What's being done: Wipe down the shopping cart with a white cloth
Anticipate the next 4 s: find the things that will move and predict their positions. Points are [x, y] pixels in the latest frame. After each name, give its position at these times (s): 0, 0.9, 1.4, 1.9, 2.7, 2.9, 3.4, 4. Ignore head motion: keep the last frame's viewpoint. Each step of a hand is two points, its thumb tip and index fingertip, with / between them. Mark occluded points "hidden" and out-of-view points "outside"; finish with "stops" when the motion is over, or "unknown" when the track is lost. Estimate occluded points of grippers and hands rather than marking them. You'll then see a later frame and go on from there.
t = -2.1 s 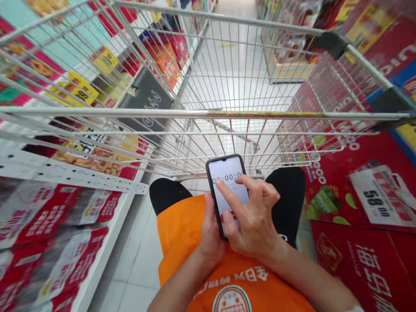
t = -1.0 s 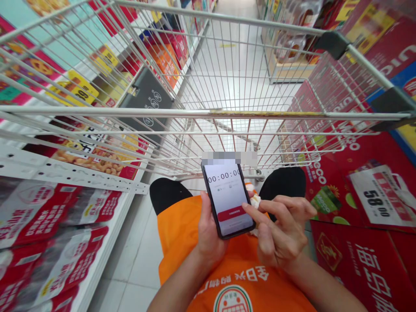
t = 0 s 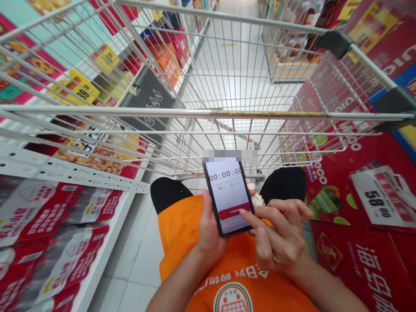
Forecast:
right hand: [262, 228]/[244, 217] [258, 233]/[240, 220] [260, 233]/[243, 220] [260, 234]/[242, 220] [261, 233]/[243, 222] [260, 234]/[242, 221] [260, 233]/[243, 223] [254, 225]/[241, 200]

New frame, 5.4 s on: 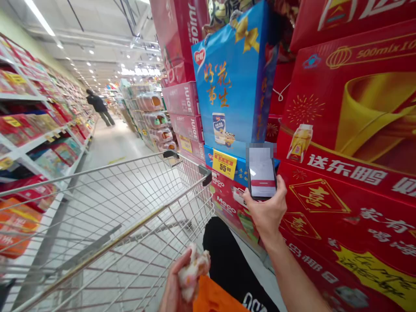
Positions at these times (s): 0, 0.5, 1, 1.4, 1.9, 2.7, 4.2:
white patterned cloth: hidden hidden [162, 283] [163, 253] [193, 185] [171, 185] [149, 192]
metal wire shopping cart: [133, 227] [133, 227] [133, 227] [133, 227] [114, 248] [108, 231] [104, 234]
right hand: [247, 190]/[279, 175] [246, 178]/[274, 168] [208, 235]/[218, 200] [181, 245]/[174, 248] [196, 189]/[199, 190] [174, 189]/[165, 185] [157, 200]/[140, 192]

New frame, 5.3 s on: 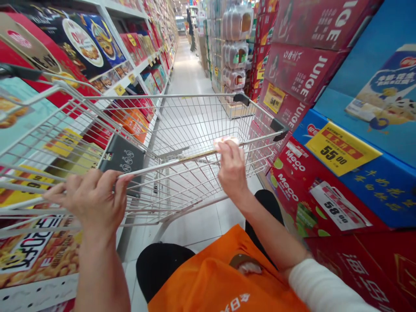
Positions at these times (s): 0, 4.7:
white patterned cloth: [226, 144] [192, 157]
metal wire shopping cart: [182, 158] [175, 164]
right hand: [228, 154]/[217, 143] [191, 168]/[177, 155]

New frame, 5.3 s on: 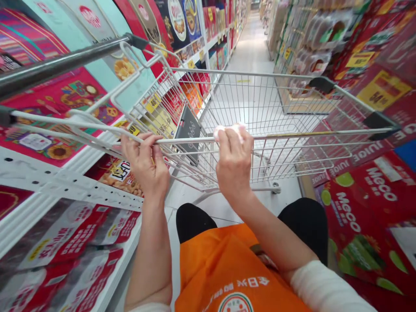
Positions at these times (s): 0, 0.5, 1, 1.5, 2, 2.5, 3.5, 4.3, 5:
white patterned cloth: [229, 133] [250, 128] [288, 122] [318, 119] [383, 126] [356, 139] [361, 140] [342, 139] [347, 139]
metal wire shopping cart: [240, 134] [240, 131] [246, 128] [270, 126] [270, 126] [274, 126] [258, 130] [266, 130] [264, 131]
left hand: [158, 146]/[166, 139] [185, 150]/[184, 134] [246, 145]/[251, 129] [294, 128]/[286, 130] [306, 129]/[298, 129] [307, 135]/[296, 130] unknown
right hand: [215, 147]/[206, 128] [243, 144]/[234, 125] [284, 139]/[278, 119] [320, 138]/[308, 118] [374, 134]/[382, 121] [357, 146]/[357, 131] [349, 152]/[369, 134] [342, 147]/[345, 132] [344, 147]/[343, 133]

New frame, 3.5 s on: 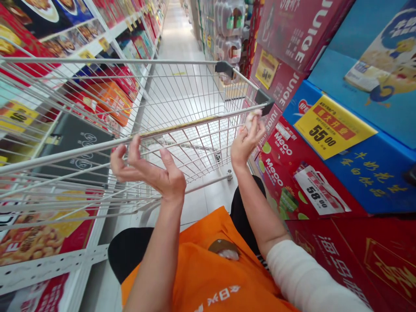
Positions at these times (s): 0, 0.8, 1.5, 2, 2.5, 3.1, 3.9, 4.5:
white patterned cloth: [253, 120] [238, 123] [242, 122] [228, 125] [202, 132] [185, 138] [152, 147] [187, 139]
metal wire shopping cart: [162, 132] [160, 132] [154, 133] [152, 133] [149, 133] [145, 134] [142, 134] [133, 138]
right hand: [249, 133]/[256, 114] [240, 130]/[239, 116] [242, 130]/[238, 117] [228, 135]/[220, 126] [207, 139]/[196, 130] [193, 144]/[180, 139] [166, 156]/[153, 148] [190, 147]/[180, 133]

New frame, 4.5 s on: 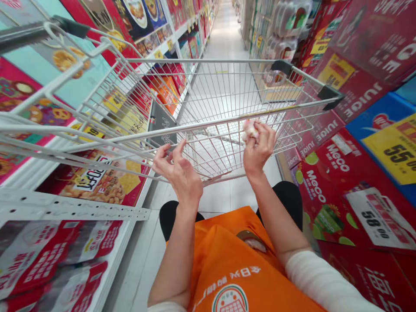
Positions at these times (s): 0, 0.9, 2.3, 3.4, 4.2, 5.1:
white patterned cloth: [251, 131] [219, 137] [95, 125] [150, 138] [95, 150] [159, 162]
metal wire shopping cart: [218, 123] [214, 125] [189, 129] [185, 130] [192, 129] [197, 125]
right hand: [252, 138]/[246, 125] [220, 146]/[213, 133] [116, 153]/[91, 129] [165, 162]/[143, 151] [128, 180]/[98, 169] [168, 183]/[154, 177]

